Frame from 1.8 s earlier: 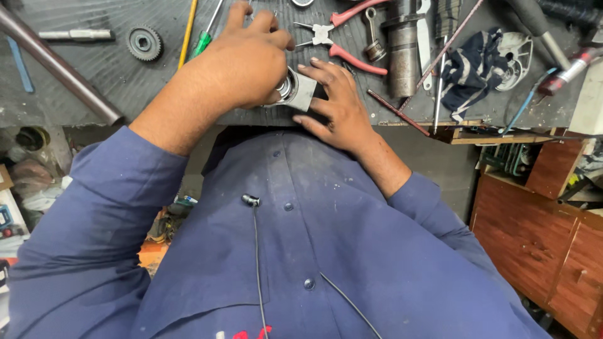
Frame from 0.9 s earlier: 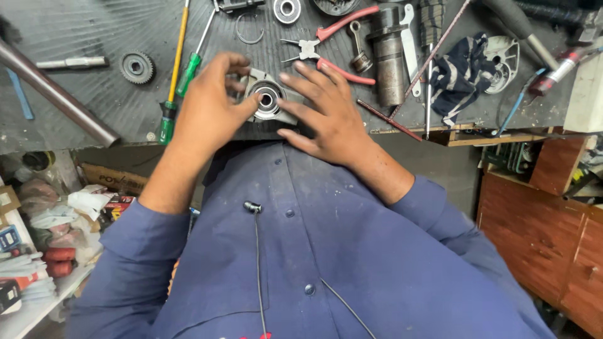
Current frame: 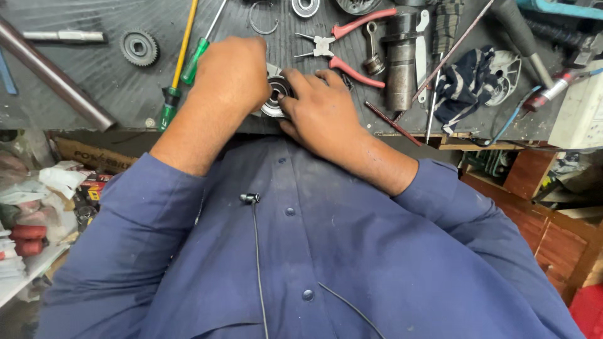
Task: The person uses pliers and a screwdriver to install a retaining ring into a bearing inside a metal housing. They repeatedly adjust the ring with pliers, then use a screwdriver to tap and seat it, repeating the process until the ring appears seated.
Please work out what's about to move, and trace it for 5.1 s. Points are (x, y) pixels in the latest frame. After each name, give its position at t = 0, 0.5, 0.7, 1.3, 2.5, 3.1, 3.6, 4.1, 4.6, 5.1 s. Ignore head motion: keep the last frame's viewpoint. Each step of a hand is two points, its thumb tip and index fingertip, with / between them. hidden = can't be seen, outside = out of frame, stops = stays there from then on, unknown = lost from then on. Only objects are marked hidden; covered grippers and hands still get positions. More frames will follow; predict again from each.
metal housing with bearing: (278, 96) (271, 105) stops
left hand: (261, 84)/(251, 60) (247, 32)/(227, 16) (250, 27)/(240, 18) (252, 48)/(245, 40) (221, 123)/(218, 112) (218, 104)/(211, 93) (130, 104)/(124, 82) (174, 103)/(157, 92) (254, 133)/(262, 113) (255, 130)/(259, 116)
right hand: (284, 126)/(285, 101) (289, 130)/(284, 101) (295, 125)/(301, 97) (309, 117)/(320, 106) (291, 141)/(308, 120) (339, 95)/(350, 94) (337, 104)/(338, 92) (331, 107)/(330, 96) (358, 91)/(364, 35) (376, 86)/(359, 6)

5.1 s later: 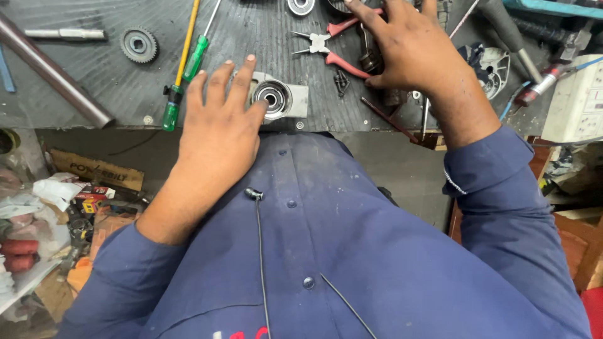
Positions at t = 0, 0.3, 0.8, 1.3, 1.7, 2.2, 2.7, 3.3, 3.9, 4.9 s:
red-handled circlip pliers: (328, 43) (328, 43) (312, 49) (308, 33) (310, 80) (299, 89) (279, 90) (274, 85) (273, 83) (268, 82)
left hand: (253, 122)/(257, 109) (242, 115)/(251, 98) (233, 105)/(245, 90) (248, 124)/(259, 106) (319, 110)/(305, 41) (274, 117)/(273, 53) (238, 116)/(245, 107) stops
right hand: (371, 81)/(352, 2) (374, 82)/(353, 7) (339, 83)/outside outside/(372, 0) (455, 74)/(403, 4) (334, 73)/outside (297, 101)/(305, 28) (288, 102)/(291, 27) (285, 95)/(292, 16) (279, 90)/(292, 1)

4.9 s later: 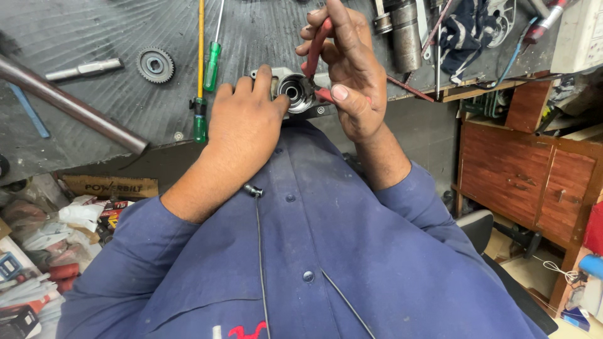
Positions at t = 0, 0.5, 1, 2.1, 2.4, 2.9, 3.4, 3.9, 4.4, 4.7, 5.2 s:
red-handled circlip pliers: (315, 81) (315, 80) (315, 93) (308, 95) (310, 92) (315, 94) (316, 91) (317, 101) (316, 95) (309, 106) (315, 96)
left hand: (274, 114)/(277, 104) (275, 113)/(276, 103) (274, 115)/(279, 100) (289, 120)/(283, 97) (287, 124)/(284, 94) (279, 125)/(288, 84) (274, 123)/(290, 84) (272, 127)/(289, 85) (273, 128)/(288, 86) (274, 128)/(290, 98) (275, 123)/(297, 103)
right hand: (337, 91)/outside (334, 92)/outside (329, 102)/(321, 35) (316, 98)/(296, 79) (326, 90)/(309, 59) (329, 102)/(315, 57) (331, 97)/(319, 40) (335, 104)/(328, 46) (337, 93)/(322, 65) (320, 117)/(304, 96) (331, 102)/(314, 72)

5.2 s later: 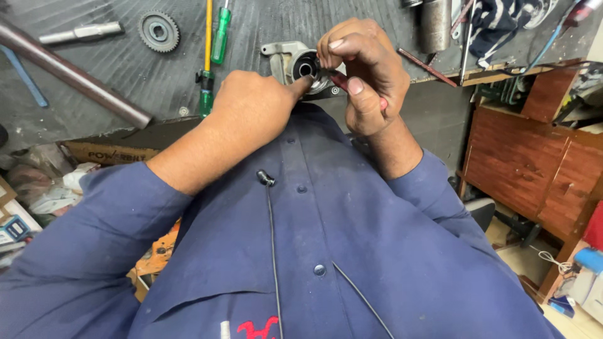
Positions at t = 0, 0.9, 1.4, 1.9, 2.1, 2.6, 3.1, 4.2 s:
red-handled circlip pliers: (334, 74) (330, 60) (397, 24) outside (314, 15) (134, 13) (126, 31) (126, 31)
yellow-shaft screwdriver with green handle: (208, 47) (208, 47) (208, 47) (208, 47) (208, 47) (208, 47) (214, 132) (359, 106)
metal housing with bearing: (303, 70) (304, 70) (307, 66) (307, 66) (307, 66) (307, 66) (307, 66) (317, 67)
left hand: (286, 101)/(310, 80) (289, 109)/(309, 84) (232, 55)/(238, 29) (213, 48)/(206, 14) (274, 60)/outside (199, 65)/(161, 42) (248, 126)/(207, 128) (327, 147)/(311, 135)
right hand: (352, 82)/(335, 47) (371, 60)/outside (513, 19)/outside (345, 20)/(331, 3) (329, 128)/(282, 90) (370, 47)/(369, 20) (350, 87)/(356, 32) (312, 91)/(314, 41)

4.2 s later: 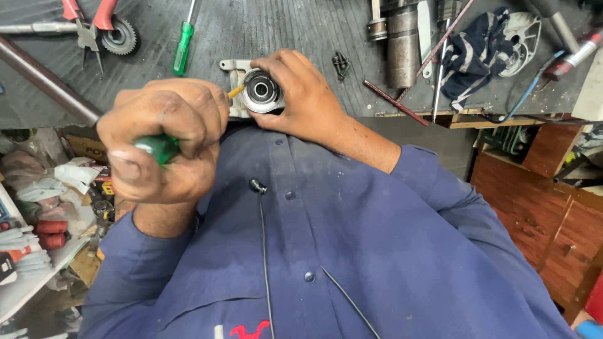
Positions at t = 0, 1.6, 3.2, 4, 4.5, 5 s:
yellow-shaft screwdriver with green handle: (188, 124) hidden (228, 101) hidden hidden (129, 60)
metal housing with bearing: (260, 89) hidden (227, 106) stops
left hand: (115, 162)/(187, 152) (246, 57)/(195, 83) (304, 64)/(260, 67) (233, 60)/(217, 64) (247, 44)/(233, 47) (205, 72)/(204, 63)
right hand: (255, 112)/(254, 63) (239, 89)/(246, 42) (96, 115)/(98, 80) (33, 113)/(37, 70) outside/(5, 18) unknown

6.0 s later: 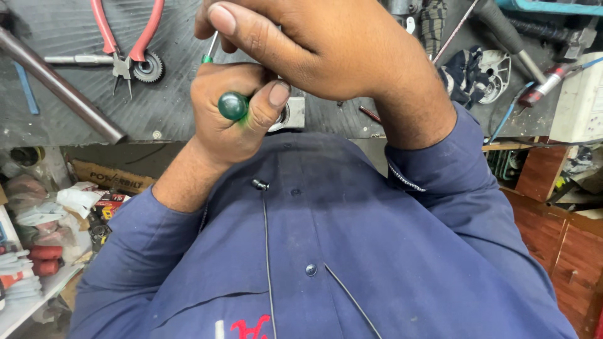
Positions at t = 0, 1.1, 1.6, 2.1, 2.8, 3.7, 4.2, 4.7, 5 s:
red-handled circlip pliers: (122, 57) (122, 57) (122, 57) (122, 57) (122, 57) (124, 25) (314, 89) (280, 86) (272, 86)
yellow-shaft screwdriver with green handle: (236, 105) hidden hidden (202, 101) (128, 39) (170, 68) stops
metal housing with bearing: (282, 113) (282, 113) (282, 113) (282, 113) (257, 99) (254, 98) (268, 100) stops
left hand: (283, 84)/(267, 105) (258, 54)/(251, 80) (249, 49)/(237, 77) (218, 71)/(210, 95) (146, 41)/outside (143, 41)/outside (268, 112)/(263, 63) (267, 112)/(268, 81) (270, 109)/(268, 82)
right hand: (241, 20)/(219, 32) (197, 15)/outside (103, 109)/(116, 98) (262, 36)/(234, 29) (274, 92)/(267, 75) (302, 95)/(341, 41) (370, 65)/(358, 27) (350, 89)/(310, 39) (319, 92)/(299, 29)

